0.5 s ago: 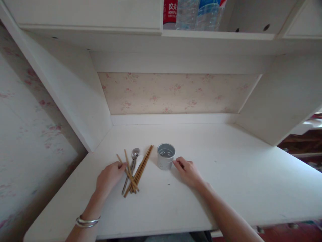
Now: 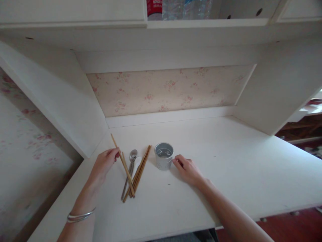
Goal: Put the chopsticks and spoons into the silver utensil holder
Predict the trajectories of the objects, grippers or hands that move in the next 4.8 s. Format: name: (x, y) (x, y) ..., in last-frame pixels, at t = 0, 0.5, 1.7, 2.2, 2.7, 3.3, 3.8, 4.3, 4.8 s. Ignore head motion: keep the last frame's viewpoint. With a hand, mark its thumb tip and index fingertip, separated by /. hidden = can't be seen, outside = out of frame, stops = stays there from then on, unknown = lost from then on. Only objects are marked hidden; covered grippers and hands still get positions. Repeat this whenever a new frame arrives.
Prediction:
silver utensil holder: (164, 156) (164, 156) (159, 147) (167, 156) (168, 156) stops
wooden chopstick: (122, 161) (152, 122) (160, 137) (164, 140) (166, 140) stops
wooden chopstick: (129, 176) (129, 176) (129, 176) (125, 173) (153, 129) (175, 133) (171, 139) stops
left hand: (120, 148)/(121, 153) (152, 119)/(154, 120) (171, 159)/(159, 142) (173, 162)/(165, 147) unknown
right hand: (175, 160)/(174, 163) (176, 159)/(174, 160) (153, 155)/(154, 147) (120, 175)/(119, 165) (151, 137)/(150, 134) (175, 132)/(174, 134) (170, 138)/(169, 140) (170, 141)/(169, 141) (166, 167)/(171, 143)

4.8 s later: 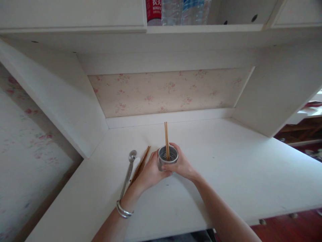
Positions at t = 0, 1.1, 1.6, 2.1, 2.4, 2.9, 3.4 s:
wooden chopstick: (168, 141) (170, 140) (170, 140) (180, 141) (179, 141) (176, 130) (169, 140)
wooden chopstick: hidden (142, 157) (160, 132) (163, 139) (163, 140) (164, 140) (166, 141)
left hand: (170, 170)/(166, 151) (144, 146)/(143, 149) (160, 127)/(159, 129) (165, 137)/(163, 142) (165, 139)/(164, 145) (165, 138)/(164, 143) (166, 139)/(167, 144)
right hand: (164, 167)/(170, 144) (164, 166)/(170, 144) (164, 166)/(170, 145) (165, 164)/(170, 143) (178, 145)/(173, 140) (176, 127)/(171, 132) (168, 138)/(165, 144)

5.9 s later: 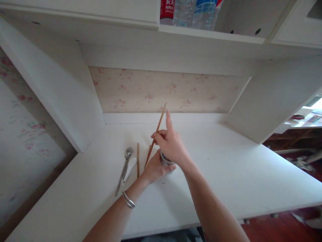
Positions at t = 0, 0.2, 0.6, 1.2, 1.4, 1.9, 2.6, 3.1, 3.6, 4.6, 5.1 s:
wooden chopstick: (156, 134) (186, 120) (176, 138) (172, 140) (173, 140) (174, 139) (175, 139) (175, 139) (175, 140) (175, 139) hidden
wooden chopstick: (147, 158) (147, 158) (147, 158) (147, 158) (147, 158) (146, 172) (150, 159) (160, 121) (171, 137) (174, 138) (171, 138)
left hand: (175, 167)/(170, 151) (177, 168)/(170, 149) (177, 168)/(170, 149) (176, 167)/(171, 149) (170, 171)/(169, 153) (150, 160)/(148, 161) (150, 147)/(149, 154) (158, 118)/(157, 121) (168, 138)/(167, 141) (163, 145)/(166, 144) (177, 167)/(172, 149)
right hand: (158, 135)/(166, 114) (183, 122)/(182, 116) (176, 136)/(172, 141) (171, 153)/(173, 142) (169, 160)/(172, 145) (169, 158)/(173, 146) (169, 158)/(173, 145) (169, 160)/(173, 145) (169, 160)/(173, 145) (169, 160)/(173, 145) (172, 156)/(179, 142)

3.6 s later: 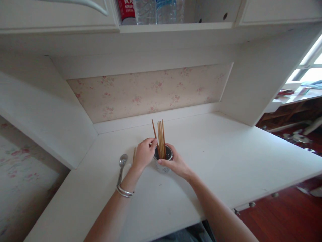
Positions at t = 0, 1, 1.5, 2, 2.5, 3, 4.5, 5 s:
wooden chopstick: (134, 156) (134, 156) (134, 156) (131, 174) (134, 170) (143, 123) hidden hidden
left hand: (156, 139)/(157, 142) (153, 147)/(156, 145) (168, 167)/(163, 149) unknown
right hand: (159, 161)/(163, 145) (159, 161)/(163, 145) (161, 156)/(168, 141) (130, 163)/(132, 161) (131, 165)/(133, 163) (145, 127)/(144, 120) (161, 164)/(165, 145) (160, 164)/(165, 145)

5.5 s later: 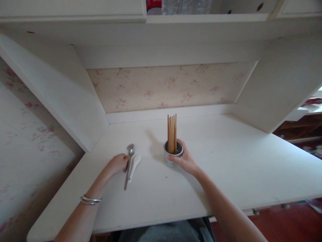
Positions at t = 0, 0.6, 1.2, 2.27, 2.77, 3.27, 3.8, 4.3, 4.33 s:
oval metal spoon: (129, 160) (131, 143) (156, 131) (167, 144) stops
long round metal spoon: (128, 169) (128, 169) (128, 169) (128, 169) (128, 169) (128, 169) (126, 170) (150, 130) (158, 127)
left hand: (130, 156)/(128, 165) (134, 144)/(135, 141) (157, 131)/(159, 132) (176, 155)/(172, 142) (180, 160)/(171, 145) stops
right hand: (169, 158)/(175, 140) (169, 158)/(175, 140) (169, 158)/(175, 139) (170, 159)/(175, 140) (190, 154)/(193, 144) (125, 163)/(131, 160) (122, 161)/(124, 159) (152, 122)/(152, 128) (160, 120)/(160, 126)

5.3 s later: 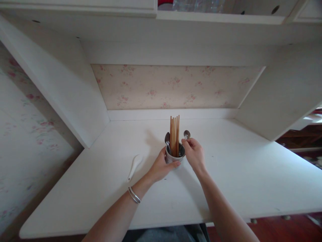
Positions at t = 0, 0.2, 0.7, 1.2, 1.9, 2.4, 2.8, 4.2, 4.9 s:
silver utensil holder: (175, 155) (175, 155) (176, 154) (177, 156) (178, 156) (180, 157) (179, 158) (219, 139) (221, 139)
oval metal spoon: (169, 145) (168, 144) (169, 144) (170, 144) (171, 144) (172, 138) (172, 142) (220, 127) (220, 127)
long round metal spoon: (184, 143) (183, 143) (183, 141) (184, 140) (185, 140) (187, 137) (186, 139) (232, 127) (234, 127)
white ceramic spoon: (135, 166) (135, 166) (135, 166) (139, 164) (167, 136) (185, 144) (183, 152) (226, 134) (228, 134)
left hand: (181, 163)/(174, 147) (181, 163)/(174, 147) (181, 164)/(177, 146) (138, 166)/(133, 166) (162, 138)/(160, 138) (177, 143)/(175, 144) (174, 148)/(172, 142) (159, 160)/(161, 160) (160, 162)/(162, 163)
right hand: (183, 139)/(183, 145) (182, 140)/(182, 145) (172, 156)/(177, 139) (173, 157)/(176, 143) (173, 157)/(178, 143) (173, 157)/(177, 142) (173, 158)/(178, 142) (214, 137)/(219, 132) (166, 157)/(166, 157)

